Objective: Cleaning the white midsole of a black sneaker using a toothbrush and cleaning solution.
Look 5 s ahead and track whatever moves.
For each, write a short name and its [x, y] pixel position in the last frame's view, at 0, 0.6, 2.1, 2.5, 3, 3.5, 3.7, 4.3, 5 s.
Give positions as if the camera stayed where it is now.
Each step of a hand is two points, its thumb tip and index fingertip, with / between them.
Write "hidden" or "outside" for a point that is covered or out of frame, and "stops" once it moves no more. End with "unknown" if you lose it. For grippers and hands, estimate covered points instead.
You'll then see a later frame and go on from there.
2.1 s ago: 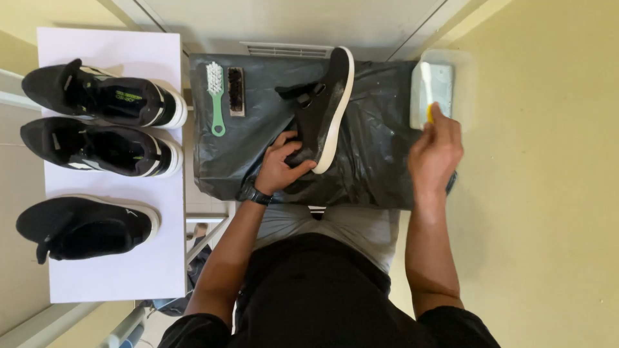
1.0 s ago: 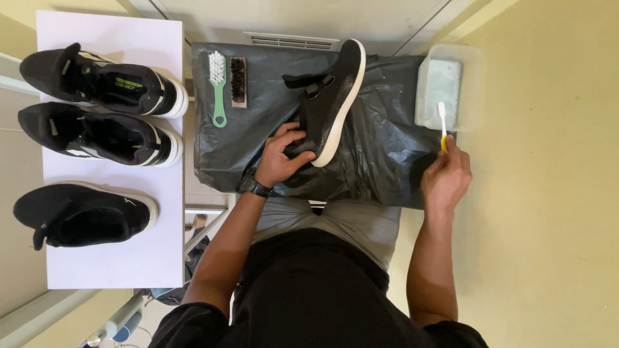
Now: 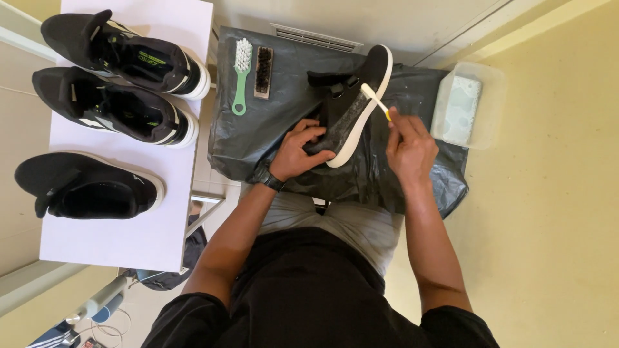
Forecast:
white and yellow toothbrush: [383, 108] [363, 124] [360, 107] [359, 116] [346, 123] [344, 121] [347, 133] [346, 115] [343, 108]
left hand: [332, 156]/[324, 130] [331, 155]/[323, 121] stops
right hand: [392, 121]/[388, 113] [373, 138]/[368, 129] [371, 122]/[367, 111] [367, 133]/[364, 122] [357, 137]/[352, 128] [356, 135]/[350, 125] [361, 146]/[355, 138] [362, 131]/[354, 120] [358, 119]/[352, 111]

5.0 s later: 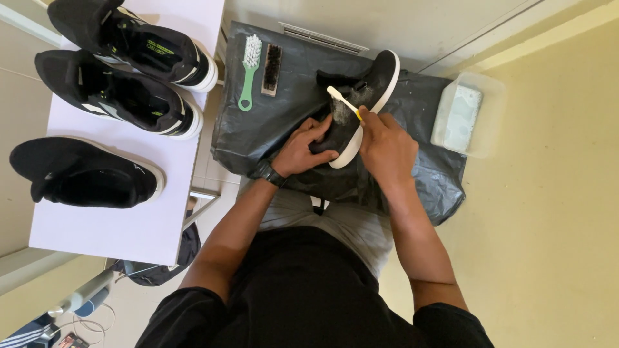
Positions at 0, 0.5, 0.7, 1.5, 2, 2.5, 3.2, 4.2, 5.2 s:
white and yellow toothbrush: [353, 108] [366, 131] [366, 117] [357, 138] [358, 134] [359, 117] [353, 120] [359, 146] [362, 157]
right hand: [367, 120]/[361, 112] [383, 141]/[376, 138] [382, 128]/[374, 126] [372, 151]/[365, 146] [377, 143]/[366, 143] [370, 130]/[365, 124] [363, 134]/[360, 124] [367, 162]/[366, 152] [367, 174]/[366, 164]

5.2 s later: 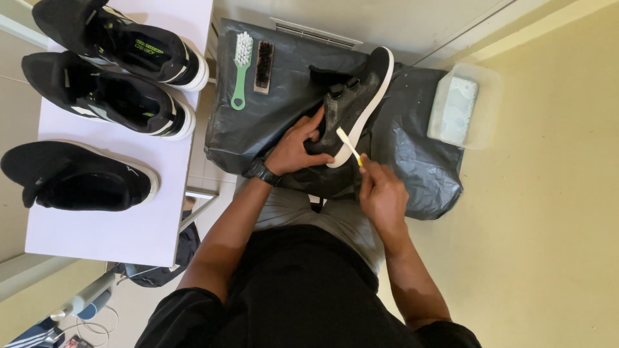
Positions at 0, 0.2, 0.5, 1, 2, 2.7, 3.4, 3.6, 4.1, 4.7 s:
white and yellow toothbrush: [355, 153] [357, 162] [375, 127] [389, 107] [396, 101] [361, 153] [370, 133] [392, 107] [377, 133] [354, 163]
left hand: [333, 160]/[323, 105] [333, 160]/[323, 105] [332, 161]/[322, 108] [333, 165]/[325, 108] [332, 165]/[324, 109] [337, 164]/[319, 100] [321, 161]/[334, 116] [325, 148]/[340, 114] [333, 162]/[344, 125] [325, 162]/[322, 139]
right hand: [361, 170]/[360, 160] [364, 176]/[362, 167] [383, 142]/[382, 133] [396, 125]/[395, 114] [404, 116]/[403, 108] [366, 169]/[365, 161] [379, 151]/[378, 141] [400, 126]/[399, 115] [382, 150]/[382, 139] [361, 177]/[360, 171]

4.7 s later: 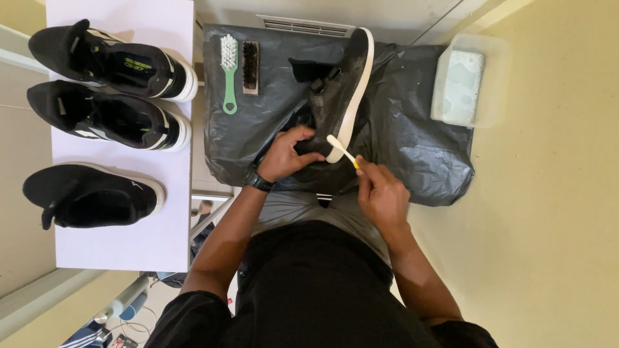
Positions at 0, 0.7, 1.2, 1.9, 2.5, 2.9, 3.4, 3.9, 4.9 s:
white and yellow toothbrush: [350, 157] [376, 93] [346, 155] [366, 90] [342, 140] [335, 101] [339, 150] [365, 106] [363, 118]
right hand: [359, 170]/[357, 164] [384, 113]/[384, 101] [357, 165]/[353, 159] [377, 109]/[375, 95] [354, 152]/[351, 148] [353, 108]/[347, 103] [356, 164]/[349, 159] [378, 118]/[374, 109] [376, 132]/[373, 120]

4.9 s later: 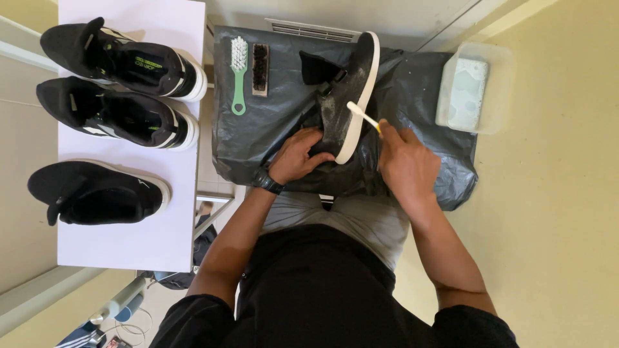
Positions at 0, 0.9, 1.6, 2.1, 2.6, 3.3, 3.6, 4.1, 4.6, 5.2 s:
white and yellow toothbrush: [372, 122] [360, 144] [360, 138] [366, 124] [355, 185] [371, 163] [359, 179] [355, 190] [348, 181] [362, 177]
black strap sneaker with white midsole: [346, 99] [346, 99] [346, 99] [348, 99] [363, 101] [368, 102] [368, 102] [381, 102] stops
left hand: [333, 157]/[321, 148] [332, 160]/[323, 145] [328, 157]/[324, 143] [328, 156]/[327, 122] [333, 158]/[345, 134] [342, 167]/[356, 136] [343, 167]/[357, 134] [357, 165]/[371, 133] [359, 161]/[374, 137] [361, 144]/[373, 119]
right hand: [385, 136]/[382, 124] [370, 161]/[366, 149] [371, 152]/[368, 142] [375, 143]/[374, 130] [360, 201]/[360, 192] [370, 180]/[369, 172] [355, 193]/[356, 187] [351, 197]/[351, 194] [347, 185]/[340, 184] [360, 180]/[353, 177]

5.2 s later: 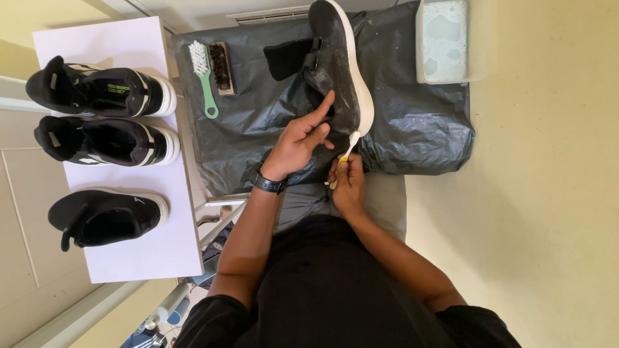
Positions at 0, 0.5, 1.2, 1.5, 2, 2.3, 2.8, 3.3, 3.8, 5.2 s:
white and yellow toothbrush: [345, 157] [341, 154] [352, 151] [359, 144] [343, 141] [359, 143] [344, 140] [356, 143] [344, 142] [346, 148]
black strap sneaker with white midsole: [339, 72] [340, 71] [331, 68] [334, 71] [333, 72] [326, 71] [335, 72] [325, 72] [330, 73] [321, 74]
left hand: [325, 124]/[331, 94] [320, 120]/[335, 90] [291, 123]/[318, 88] [291, 127]/[322, 93] [282, 130]/[319, 96] [275, 128]/[315, 93] [297, 136]/[325, 97] [272, 129]/[310, 97] [293, 136]/[321, 98] [269, 130]/[305, 97]
right hand: [344, 160]/[337, 158] [342, 160]/[332, 160] [357, 156]/[349, 153] [367, 147]/[366, 144] [354, 144]/[373, 126] [369, 148]/[389, 130] [350, 146]/[368, 124] [364, 149]/[386, 130] [352, 147]/[374, 131] [353, 153]/[375, 141]

